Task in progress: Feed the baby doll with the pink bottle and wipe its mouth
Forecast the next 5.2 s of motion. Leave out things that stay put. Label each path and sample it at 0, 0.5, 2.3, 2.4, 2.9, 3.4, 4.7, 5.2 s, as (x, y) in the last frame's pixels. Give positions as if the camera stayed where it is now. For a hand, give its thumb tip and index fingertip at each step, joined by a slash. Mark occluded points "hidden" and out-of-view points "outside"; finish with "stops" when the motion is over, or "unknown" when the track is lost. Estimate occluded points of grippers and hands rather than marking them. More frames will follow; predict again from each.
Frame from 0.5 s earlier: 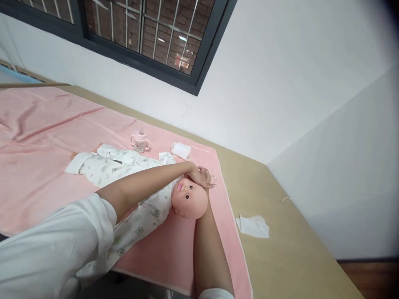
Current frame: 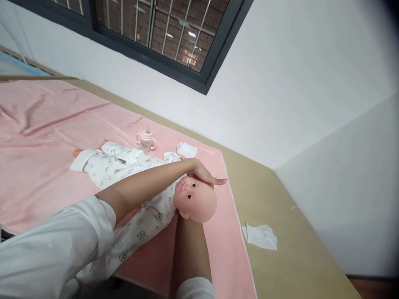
baby doll in white patterned pajamas: (152, 189) (154, 184) (152, 182) (153, 182) (151, 190) (150, 195) hidden (149, 198)
pink baby bottle with handles: (147, 141) (147, 141) (149, 127) (151, 130) (164, 167) (164, 175) stops
left hand: (227, 187)/(212, 200) (209, 155)/(203, 162) (159, 127)/(162, 124) (158, 128)/(161, 125) (155, 170)/(172, 162) (157, 178)/(175, 172) stops

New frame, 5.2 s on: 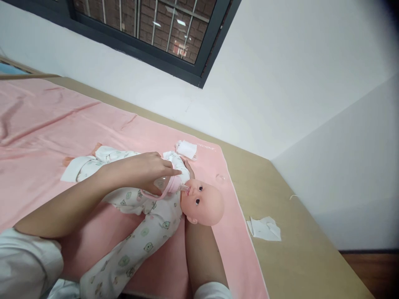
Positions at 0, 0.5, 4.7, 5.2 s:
pink baby bottle with handles: (168, 184) (169, 183) (145, 145) (145, 145)
left hand: (157, 185)/(182, 176) (157, 186)/(181, 176) (225, 190)/(213, 194) (227, 186)/(215, 191)
right hand: (189, 209)/(186, 203) (194, 218)/(190, 212) (176, 218)/(195, 218) (202, 232)/(193, 226)

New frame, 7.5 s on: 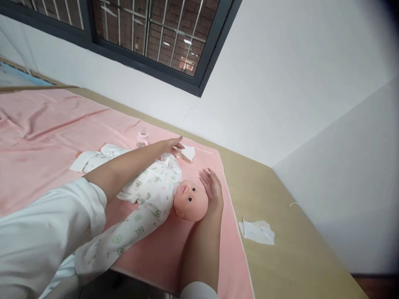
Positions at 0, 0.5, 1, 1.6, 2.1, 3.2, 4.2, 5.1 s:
white folded tissue: (188, 153) (202, 162) (209, 170) (186, 179) (185, 169) (170, 192) (171, 191) (174, 187)
left hand: (183, 135)/(184, 149) (199, 138)/(202, 155) (199, 152)/(196, 152) (185, 175)/(198, 157) (185, 168)/(186, 165) (177, 186)/(171, 187) (175, 181)/(178, 183) (178, 177)/(186, 180)
right hand: (210, 171)/(209, 169) (212, 166)/(209, 164) (212, 169)/(212, 157) (199, 168)/(200, 151) (199, 159)/(202, 146) (198, 173)/(200, 171) (198, 172)/(200, 170) (202, 170)/(199, 169)

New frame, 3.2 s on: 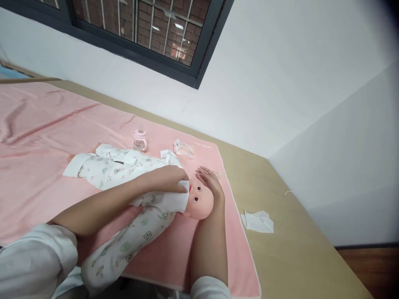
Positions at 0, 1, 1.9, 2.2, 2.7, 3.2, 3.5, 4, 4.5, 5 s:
left hand: (184, 189)/(177, 189) (180, 182)/(183, 184) (183, 178)/(190, 180) (180, 177)/(191, 185) (177, 181)/(192, 187) (177, 185)/(189, 195) (176, 189)/(186, 193) (182, 189)/(177, 194) (181, 187)/(176, 191) (182, 181)/(180, 185)

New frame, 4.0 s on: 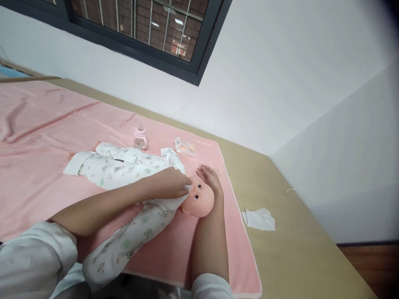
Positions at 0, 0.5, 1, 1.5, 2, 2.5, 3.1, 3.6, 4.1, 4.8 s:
white folded tissue: (178, 199) (177, 197) (178, 194) (180, 190) (180, 188) (181, 188) (180, 189) (178, 173) (171, 157) (186, 148)
left hand: (182, 187)/(177, 192) (181, 185)/(176, 189) (182, 179)/(180, 183) (186, 179)/(188, 182) (177, 175)/(192, 182) (179, 179)/(192, 187) (186, 180)/(192, 183) (182, 169)/(182, 162) (174, 164)/(177, 153) (127, 109)/(132, 113)
right hand: (202, 167)/(202, 166) (202, 166)/(202, 166) (205, 165)/(202, 164) (202, 167)/(203, 166) (202, 167)/(202, 166) (202, 167)/(202, 166) (202, 167)/(202, 166) (209, 159)/(206, 159) (178, 154)/(172, 153) (191, 145)/(187, 139)

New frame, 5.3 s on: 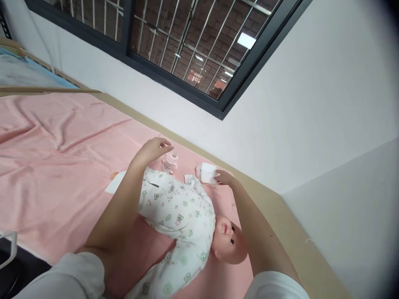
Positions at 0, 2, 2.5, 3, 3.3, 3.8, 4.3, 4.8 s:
pink baby bottle with handles: (170, 162) (170, 162) (167, 161) (175, 157) (197, 168) (221, 201) stops
clear bottle cap: hidden (238, 209) (236, 209) (239, 210) (251, 197) (250, 200) (238, 199) (238, 200)
left hand: (173, 147)/(172, 148) (168, 169)/(170, 155) (169, 168)/(167, 155) (179, 162)/(175, 148) (198, 175)/(202, 161) (219, 211)/(230, 185) (222, 213)/(236, 184) (220, 214)/(238, 181)
right hand: (215, 178)/(214, 171) (236, 205)/(241, 202) (233, 209)/(244, 206) (238, 207)/(246, 206) (250, 198)/(256, 192) (250, 210)/(259, 191) (249, 210)/(247, 187) (246, 210)/(245, 188)

